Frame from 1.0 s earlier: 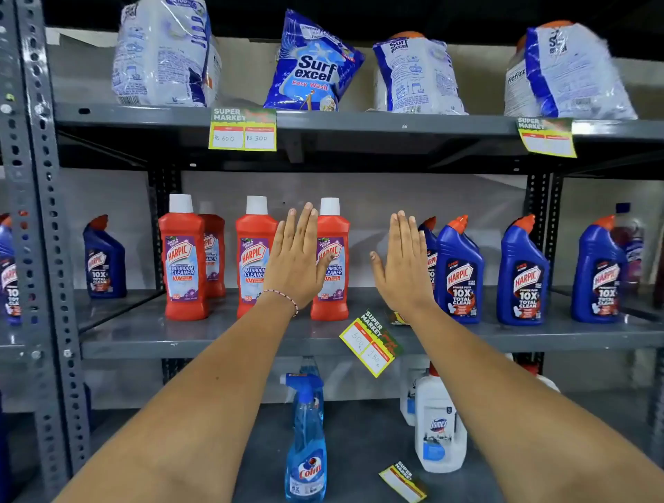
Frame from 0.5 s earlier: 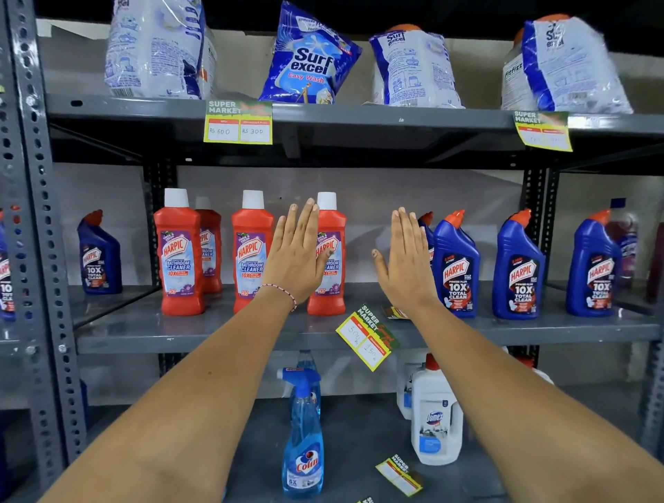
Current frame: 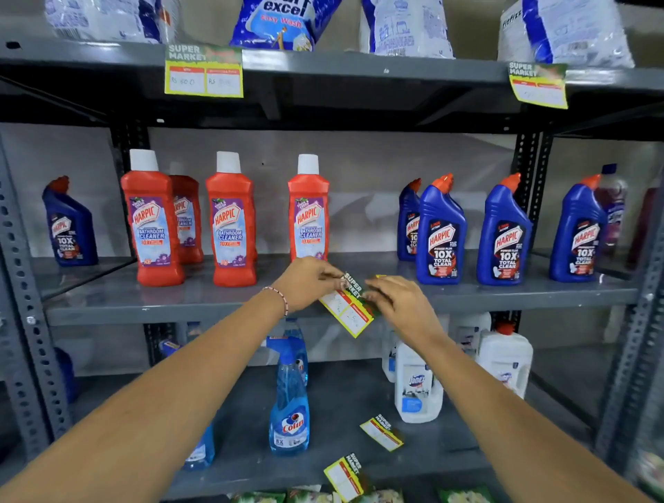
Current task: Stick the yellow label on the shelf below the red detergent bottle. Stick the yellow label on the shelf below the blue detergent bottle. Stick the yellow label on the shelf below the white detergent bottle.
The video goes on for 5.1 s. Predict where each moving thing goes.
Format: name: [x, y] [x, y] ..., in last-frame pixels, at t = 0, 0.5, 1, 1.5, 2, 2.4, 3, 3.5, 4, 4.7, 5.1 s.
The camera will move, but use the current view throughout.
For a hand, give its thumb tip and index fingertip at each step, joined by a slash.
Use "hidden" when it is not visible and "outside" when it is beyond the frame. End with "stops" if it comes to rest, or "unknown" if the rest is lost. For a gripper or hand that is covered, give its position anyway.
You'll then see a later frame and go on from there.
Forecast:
yellow supermarket price label: [349, 305] [313, 318] [217, 326] stops
yellow supermarket price label: [382, 281] [382, 281] [382, 281] [382, 281] [372, 279] [377, 258] [487, 311] [510, 311] stops
left hand: [343, 283]/[342, 274] [301, 305]/[300, 303] [205, 309]/[194, 322] [192, 302]/[172, 297] [323, 277]/[326, 268] [360, 258]/[364, 266] [479, 306]/[479, 292] [497, 298]/[489, 297] [483, 298]/[478, 299] [377, 422]/[374, 406] [382, 425]/[374, 411]
right hand: [368, 293]/[367, 286] [327, 310]/[325, 296] [228, 310]/[223, 306] [251, 306]/[233, 304] [358, 284]/[375, 281] [394, 271]/[387, 264] [493, 300]/[497, 292] [508, 298]/[515, 297] [527, 297]/[539, 304] [389, 444]/[403, 429] [400, 437]/[395, 430]

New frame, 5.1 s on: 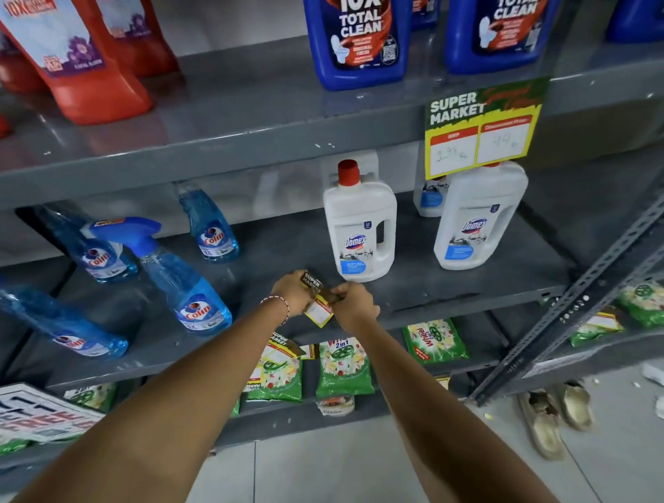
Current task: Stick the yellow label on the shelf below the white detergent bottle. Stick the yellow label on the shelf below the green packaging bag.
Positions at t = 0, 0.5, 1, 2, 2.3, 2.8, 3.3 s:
yellow supermarket price label: [317, 301] [399, 330] [422, 326] [433, 327] stops
yellow supermarket price label: [283, 345] [283, 345] [283, 345] [281, 364] [201, 384] [148, 388] [121, 395]
left hand: [315, 291]/[309, 275] [382, 315]/[379, 322] [414, 316]/[407, 326] [266, 357]/[271, 359] [184, 377]/[170, 399] [125, 372]/[132, 380] [108, 375]/[96, 404]
right hand: [335, 302]/[332, 295] [409, 321]/[409, 316] [435, 313]/[442, 312] [300, 365]/[302, 344] [210, 379]/[208, 370] [155, 372]/[158, 368] [166, 352]/[171, 333]

